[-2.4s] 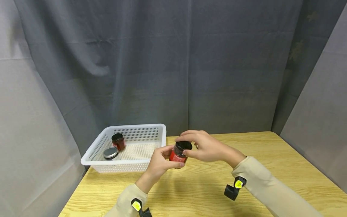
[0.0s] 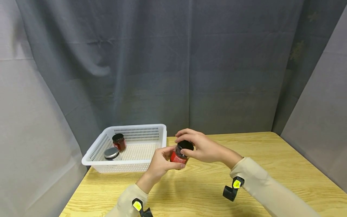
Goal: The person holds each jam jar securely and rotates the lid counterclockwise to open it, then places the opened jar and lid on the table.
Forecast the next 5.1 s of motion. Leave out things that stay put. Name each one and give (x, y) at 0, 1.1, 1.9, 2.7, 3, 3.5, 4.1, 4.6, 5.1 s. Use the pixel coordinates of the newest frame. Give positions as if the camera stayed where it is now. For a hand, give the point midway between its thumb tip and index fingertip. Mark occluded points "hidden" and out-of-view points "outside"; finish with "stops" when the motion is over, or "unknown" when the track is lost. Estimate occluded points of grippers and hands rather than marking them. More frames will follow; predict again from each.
red-labelled glass jam jar: (180, 156) (179, 154) (179, 153) (179, 153) (176, 151) stops
black jar lid with white inside: (185, 145) (184, 145) (183, 143) (183, 142) (181, 142) stops
left hand: (189, 155) (188, 153) (187, 152) (187, 152) (185, 151) stops

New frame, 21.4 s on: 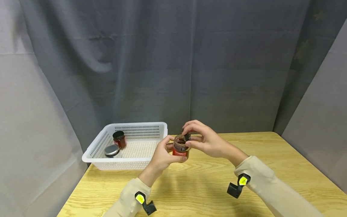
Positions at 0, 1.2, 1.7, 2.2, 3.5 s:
red-labelled glass jam jar: (181, 148) (182, 146) (183, 146) (182, 145) (190, 143)
black jar lid with white inside: (187, 137) (192, 136) (195, 137) (196, 138) (206, 139)
left hand: (188, 149) (188, 148) (189, 148) (188, 148) (196, 146)
right hand: (189, 139) (194, 136) (198, 136) (202, 138) (213, 142)

